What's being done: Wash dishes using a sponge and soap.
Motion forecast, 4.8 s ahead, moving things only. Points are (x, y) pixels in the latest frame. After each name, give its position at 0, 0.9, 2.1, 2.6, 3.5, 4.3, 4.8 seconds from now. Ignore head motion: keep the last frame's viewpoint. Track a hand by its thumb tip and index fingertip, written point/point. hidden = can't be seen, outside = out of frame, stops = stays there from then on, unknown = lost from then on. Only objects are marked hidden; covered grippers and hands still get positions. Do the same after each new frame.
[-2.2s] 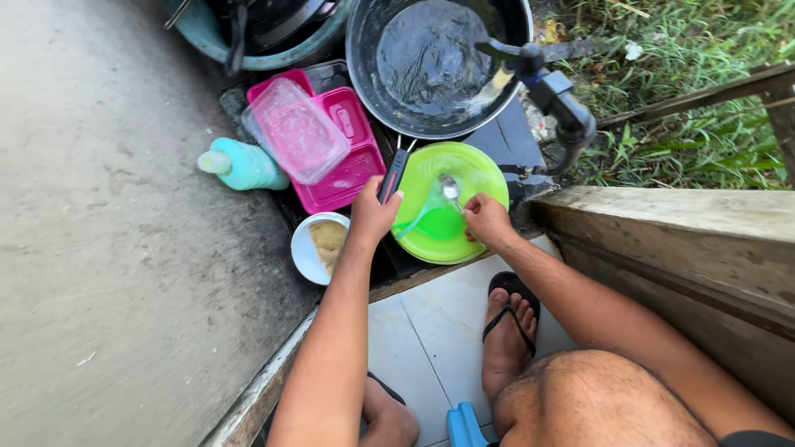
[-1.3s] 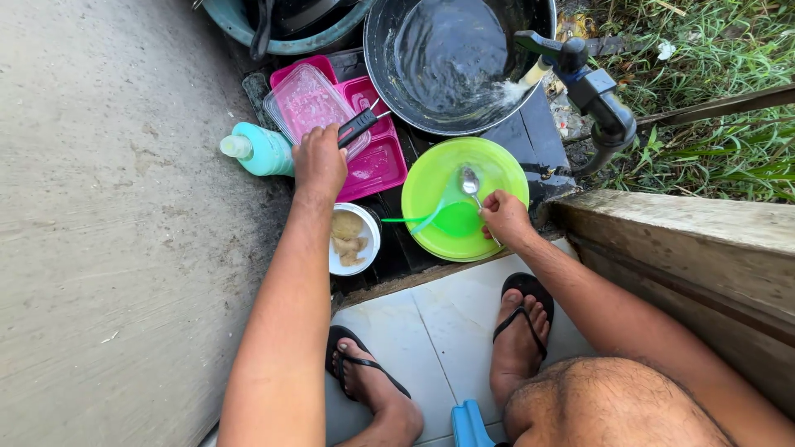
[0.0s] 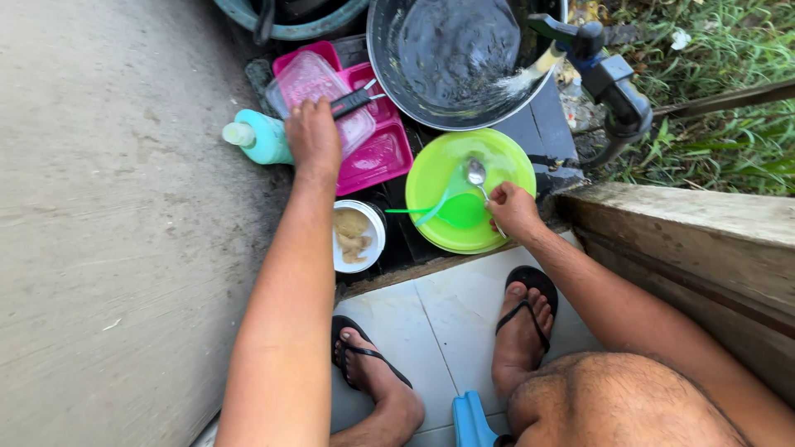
black frying pan: (463, 47) (459, 64) stops
metal spoon: (483, 190) (465, 202) (465, 202) (465, 202) (465, 202) (461, 221) (461, 228)
worn yellow sponge: (352, 233) (352, 233) (357, 220) (343, 238) hidden (382, 212) (434, 217)
left hand: (326, 116)/(327, 104) (399, 241)/(396, 209) (367, 356)/(374, 349) (365, 343)/(372, 330) (468, 201)/(466, 198) (465, 223)/(463, 212) (445, 221)/(456, 223)
right hand: (487, 204)/(491, 201) (475, 196)/(479, 184) (354, 243)/(347, 225) (342, 238)/(332, 223) (342, 235)/(343, 231) (386, 217)/(382, 204) (435, 232)/(432, 227)

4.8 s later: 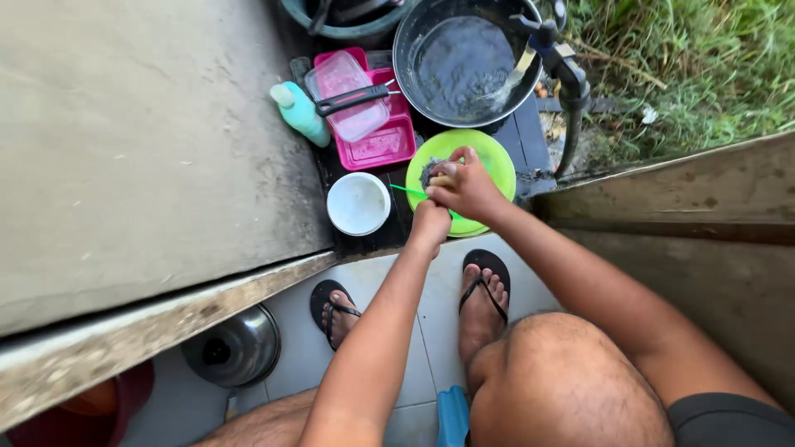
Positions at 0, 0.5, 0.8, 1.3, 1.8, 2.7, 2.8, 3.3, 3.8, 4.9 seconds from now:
metal spoon: (456, 195) (455, 194) (454, 193) (434, 189) (447, 192) (434, 166) (433, 163) (430, 222) hidden (450, 172)
worn yellow sponge: (435, 173) (452, 177) (463, 174) (485, 155) (452, 179) (445, 185) (439, 194) (446, 168) (438, 174) (469, 176)
left hand: (443, 202)/(452, 207) (441, 207)/(449, 209) (445, 210)/(451, 209) (427, 211)/(434, 214) (436, 217)/(442, 208) (438, 161)/(436, 165) (414, 149)/(420, 156) (439, 202)/(440, 206) (436, 204)/(443, 210) (446, 194)/(457, 201)
right hand: (434, 192)/(432, 185) (450, 190)/(449, 172) (451, 183)/(457, 173) (480, 153)/(478, 140) (451, 163)/(458, 163) (435, 204)/(433, 195) (433, 213)/(433, 197) (443, 178)/(441, 160) (443, 175)/(445, 166) (478, 147)/(462, 159)

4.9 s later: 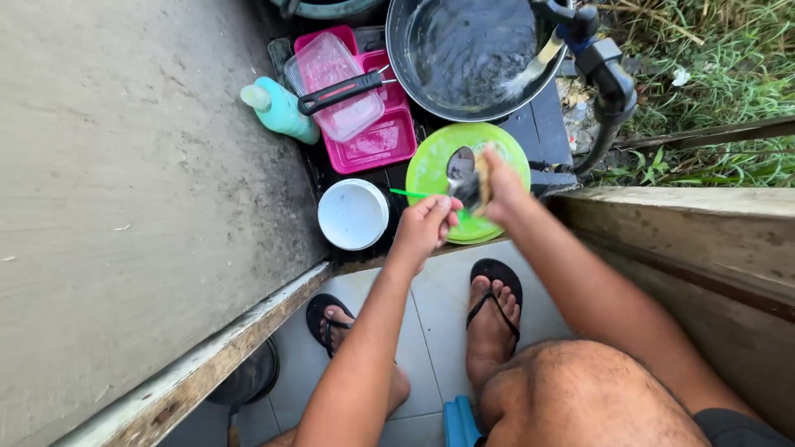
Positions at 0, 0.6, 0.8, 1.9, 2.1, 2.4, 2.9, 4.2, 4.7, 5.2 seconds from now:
metal spoon: (450, 194) (425, 167) (413, 156) (423, 153) (403, 128) (371, 88) (313, 14) (419, 79) (407, 94) (404, 87)
worn yellow sponge: (472, 178) (411, 151) (433, 101) (495, 126) (474, 124) (442, 138) (497, 143) (491, 88) (516, 88) (422, 154)
left hand: (447, 201)/(459, 207) (422, 170)/(437, 174) (409, 170)/(428, 169) (436, 158)/(382, 115) (454, 156)/(454, 141) (427, 130)/(426, 139) (332, 38)/(371, 28) (434, 105)/(450, 90) (434, 112)/(452, 104) (415, 129)/(437, 107)
right hand: (482, 142)/(464, 155) (419, 158)/(404, 126) (449, 107)/(431, 61) (474, 168)/(473, 110) (462, 165)/(458, 109) (455, 166)/(452, 156) (446, 188)/(459, 128) (504, 93)/(474, 43) (517, 95)/(527, 31) (429, 159)/(406, 132)

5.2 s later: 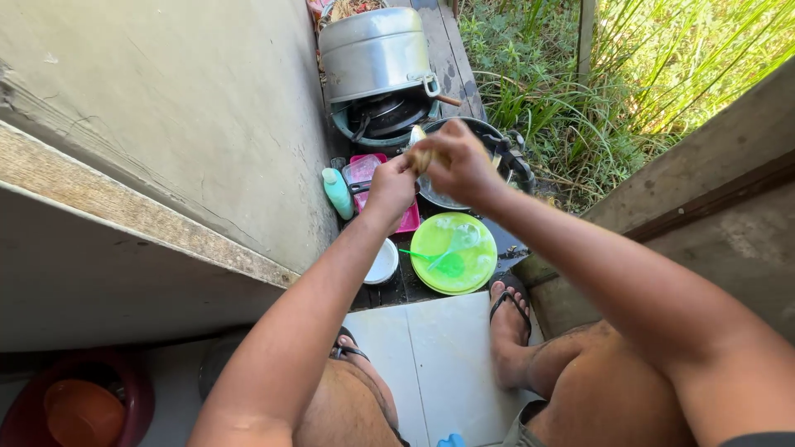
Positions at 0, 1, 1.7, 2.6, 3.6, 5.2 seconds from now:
metal spoon: (415, 143) (421, 166) (422, 144) (418, 159) (413, 168) (416, 186)
worn yellow sponge: (424, 159) (436, 146) (470, 125) (451, 124) (425, 152) (437, 185)
left hand: (419, 162)/(430, 155) (431, 171)/(434, 164) (427, 155)/(430, 156) (419, 164)/(416, 155) (420, 171)/(430, 176) (411, 175)/(417, 181)
right hand: (427, 161)/(417, 148) (443, 147)/(434, 134) (475, 123)/(469, 101) (459, 122)/(444, 100) (433, 154)/(427, 139) (447, 176)/(444, 170)

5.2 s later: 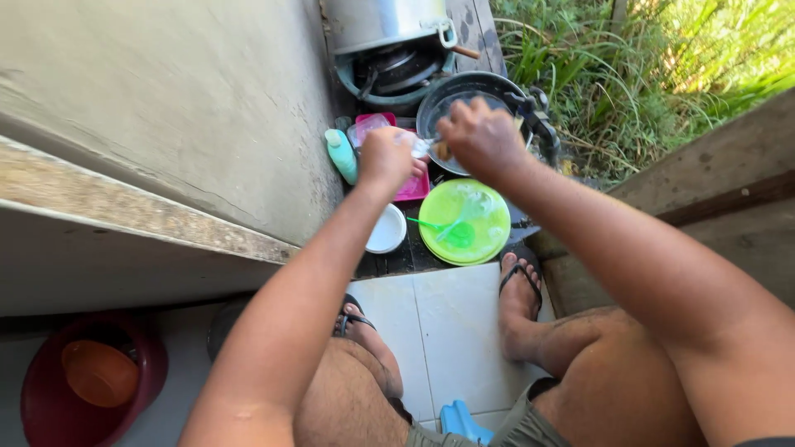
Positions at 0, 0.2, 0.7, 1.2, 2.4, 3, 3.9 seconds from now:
metal spoon: (421, 148) (428, 117) (421, 120) (408, 289) (416, 337) stops
worn yellow sponge: (443, 147) (490, 108) (456, 104) (472, 102) (367, 256) (430, 175) (440, 223)
translucent teal plastic ladle: (462, 217) (462, 217) (462, 217) (462, 217) (404, 153) (412, 132) hidden
left hand: (416, 135)/(422, 142) (388, 134)/(399, 138) (405, 135)/(406, 145) (384, 269)/(384, 267) (462, 241)/(458, 236) (434, 239)/(433, 249) (435, 234)/(433, 241)
right hand: (455, 136)/(451, 130) (491, 113)/(496, 98) (448, 93)/(447, 82) (454, 70)/(464, 81) (370, 255)/(372, 254) (430, 180)/(428, 169) (447, 221)/(440, 212)

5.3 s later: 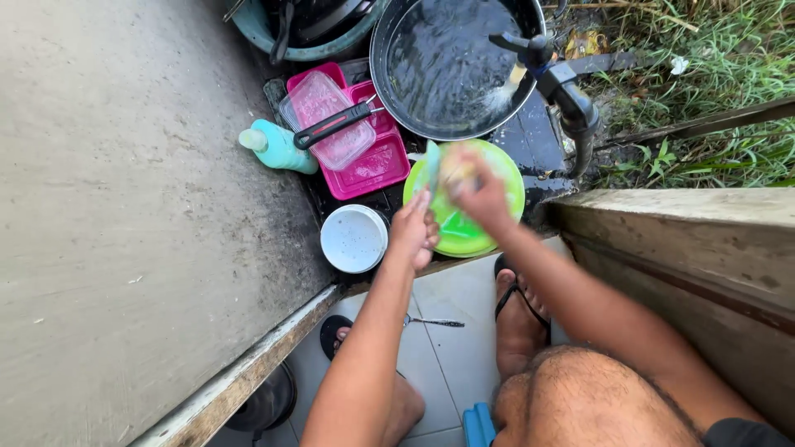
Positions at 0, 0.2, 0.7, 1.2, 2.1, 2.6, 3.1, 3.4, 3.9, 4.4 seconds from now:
worn yellow sponge: (457, 175) (464, 151) (458, 166) (441, 172) (429, 189) (432, 182) (414, 211) (453, 179) (482, 160) (480, 157)
translucent teal plastic ladle: (429, 171) (448, 188) (452, 210) (440, 210) (429, 224) (431, 224) (421, 235) (425, 192) (436, 203) (432, 183)
left hand: (425, 197)/(429, 182) (437, 203)/(442, 196) (445, 234)/(449, 223) (430, 216)/(439, 202) (429, 221)/(433, 214) (437, 224)/(436, 209) (429, 222)/(429, 213) (426, 214)/(423, 205) (426, 227)/(429, 220) (413, 201)/(396, 180)
right hand: (457, 179)/(459, 153) (458, 159)/(456, 134) (456, 149)/(448, 148) (446, 174)/(443, 155) (432, 190)/(428, 172) (432, 185)/(432, 169) (435, 203)/(422, 193) (450, 174)/(448, 162) (477, 161)/(476, 144) (479, 161)/(485, 135)

